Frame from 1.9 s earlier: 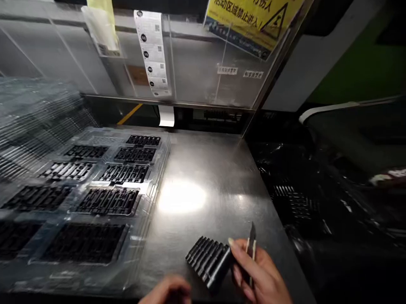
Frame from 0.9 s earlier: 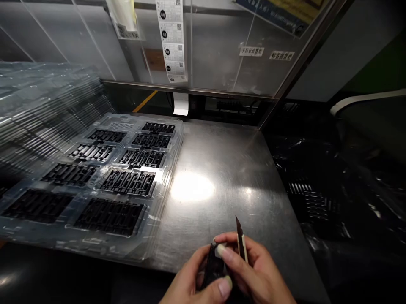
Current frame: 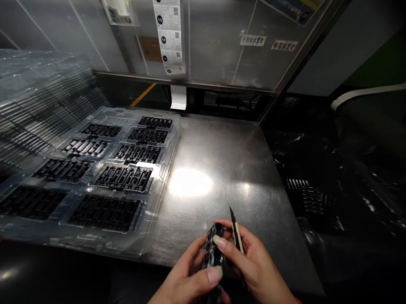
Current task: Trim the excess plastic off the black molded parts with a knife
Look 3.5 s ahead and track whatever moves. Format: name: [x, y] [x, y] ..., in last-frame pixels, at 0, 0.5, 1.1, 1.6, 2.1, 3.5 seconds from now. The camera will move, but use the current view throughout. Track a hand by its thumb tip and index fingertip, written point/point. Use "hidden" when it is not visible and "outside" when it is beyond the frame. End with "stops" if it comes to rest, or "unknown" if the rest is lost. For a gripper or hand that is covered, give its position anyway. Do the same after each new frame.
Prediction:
craft knife with pale handle: [236, 231] [235, 229] [239, 223] hidden hidden [246, 240]
black ribbed molded part: [214, 258] [215, 261] [212, 248] [210, 240] stops
left hand: [217, 269]/[221, 235] [207, 259]/[218, 236] [212, 279]/[215, 230] [211, 257]/[210, 231] [214, 254]/[209, 230] [215, 256]/[210, 230]
right hand: [219, 235]/[214, 224] [219, 231]/[215, 225] [237, 223]/[224, 230] [226, 241]/[225, 257] [230, 242]/[229, 260] [221, 239]/[236, 257]

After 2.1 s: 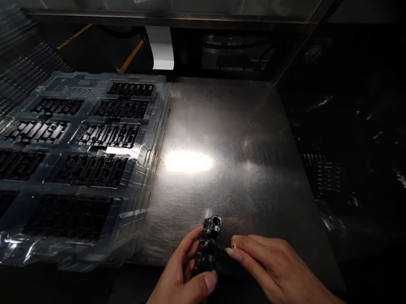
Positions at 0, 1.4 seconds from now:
right hand: [234, 250]/[233, 269] [222, 251]/[242, 270]

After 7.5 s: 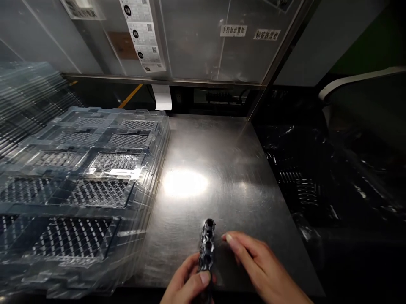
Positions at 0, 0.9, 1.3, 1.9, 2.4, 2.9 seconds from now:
right hand: [229, 237]/[222, 248] [226, 245]/[221, 249] [227, 250]/[222, 251] [223, 246]/[223, 262] [224, 246]/[222, 255] [226, 251]/[223, 242]

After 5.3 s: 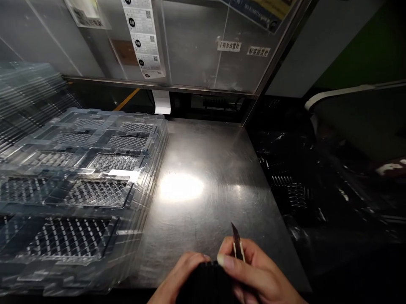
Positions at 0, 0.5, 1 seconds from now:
black ribbed molded part: [208, 283] [198, 262] [196, 276]

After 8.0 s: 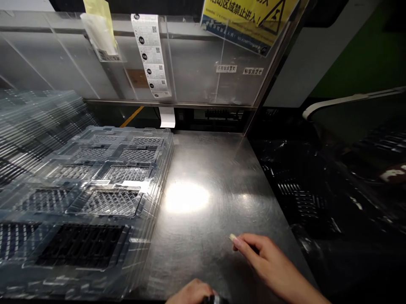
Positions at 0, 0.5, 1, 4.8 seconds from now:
craft knife with pale handle: hidden [238, 238] [224, 256] [223, 257]
black ribbed molded part: hidden hidden [206, 275] [208, 267]
right hand: [232, 237]/[238, 261] [221, 236]/[219, 252] [206, 266]/[203, 242] [229, 258]/[221, 257]

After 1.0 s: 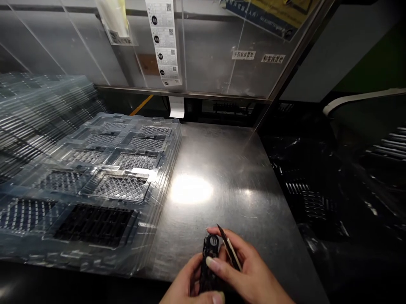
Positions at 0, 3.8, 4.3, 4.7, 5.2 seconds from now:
left hand: [220, 297]/[224, 253] [217, 273]/[214, 253] [217, 272]/[213, 252] [217, 273]/[213, 253] [220, 276]/[213, 254]
right hand: [212, 256]/[208, 233] [233, 250]/[225, 249] [233, 252]/[225, 250] [233, 251]/[225, 251] [235, 257]/[230, 246]

